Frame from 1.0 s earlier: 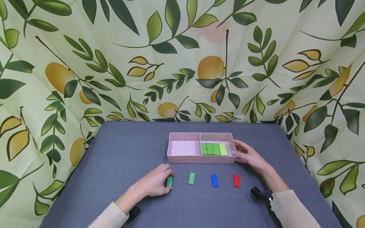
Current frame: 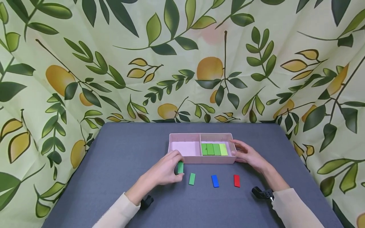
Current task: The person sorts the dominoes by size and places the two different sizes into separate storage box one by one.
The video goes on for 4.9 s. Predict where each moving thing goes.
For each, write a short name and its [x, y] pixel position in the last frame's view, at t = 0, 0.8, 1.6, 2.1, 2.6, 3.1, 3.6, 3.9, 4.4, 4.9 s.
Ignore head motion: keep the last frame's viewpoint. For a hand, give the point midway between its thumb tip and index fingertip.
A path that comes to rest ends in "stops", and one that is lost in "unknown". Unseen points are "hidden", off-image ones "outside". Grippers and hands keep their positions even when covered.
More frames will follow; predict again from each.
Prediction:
green domino: [180, 168] [191, 150] [195, 145] [197, 148] stops
left hand: [185, 170] [194, 151] [199, 147] [201, 151] [201, 148] [201, 147] [199, 155] [199, 164] [196, 180] [198, 186]

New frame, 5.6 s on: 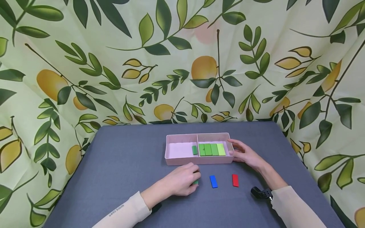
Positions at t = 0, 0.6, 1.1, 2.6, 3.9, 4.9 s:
green domino: [196, 181] [196, 161] [191, 150] [192, 150] hidden [190, 150]
left hand: [199, 184] [199, 165] [196, 151] [197, 152] [204, 157] [218, 183]

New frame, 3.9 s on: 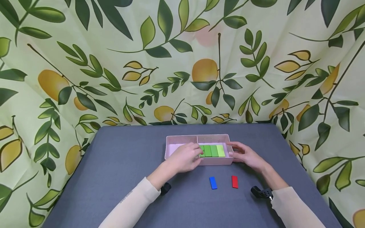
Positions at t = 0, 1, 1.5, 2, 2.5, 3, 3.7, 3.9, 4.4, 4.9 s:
blue domino: [213, 183] [213, 183] [215, 187] [211, 187] [203, 181] [196, 174] [193, 154] [190, 150] [186, 147] [187, 150]
left hand: [204, 158] [218, 185] [220, 189] [217, 190] [207, 185] [200, 176] [198, 156] [196, 151] [191, 149] [190, 153]

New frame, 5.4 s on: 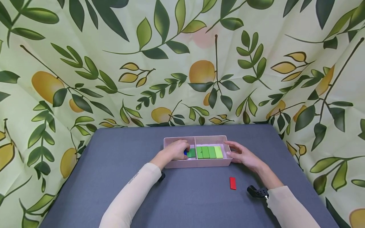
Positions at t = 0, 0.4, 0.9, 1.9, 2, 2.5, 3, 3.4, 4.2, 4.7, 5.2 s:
red domino: [233, 183] [233, 183] [233, 183] [233, 183] [233, 183] [233, 183] [234, 184] [230, 189] [211, 187] [202, 168] [192, 150]
left hand: [190, 157] [191, 153] [194, 152] [219, 170] [222, 172] [232, 183] [237, 192] [234, 192] [217, 187] [205, 173] [195, 160]

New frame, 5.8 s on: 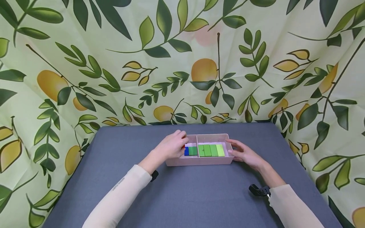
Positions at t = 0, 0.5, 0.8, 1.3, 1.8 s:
left hand: [186, 147] [185, 150] [184, 154] [187, 155] [185, 153]

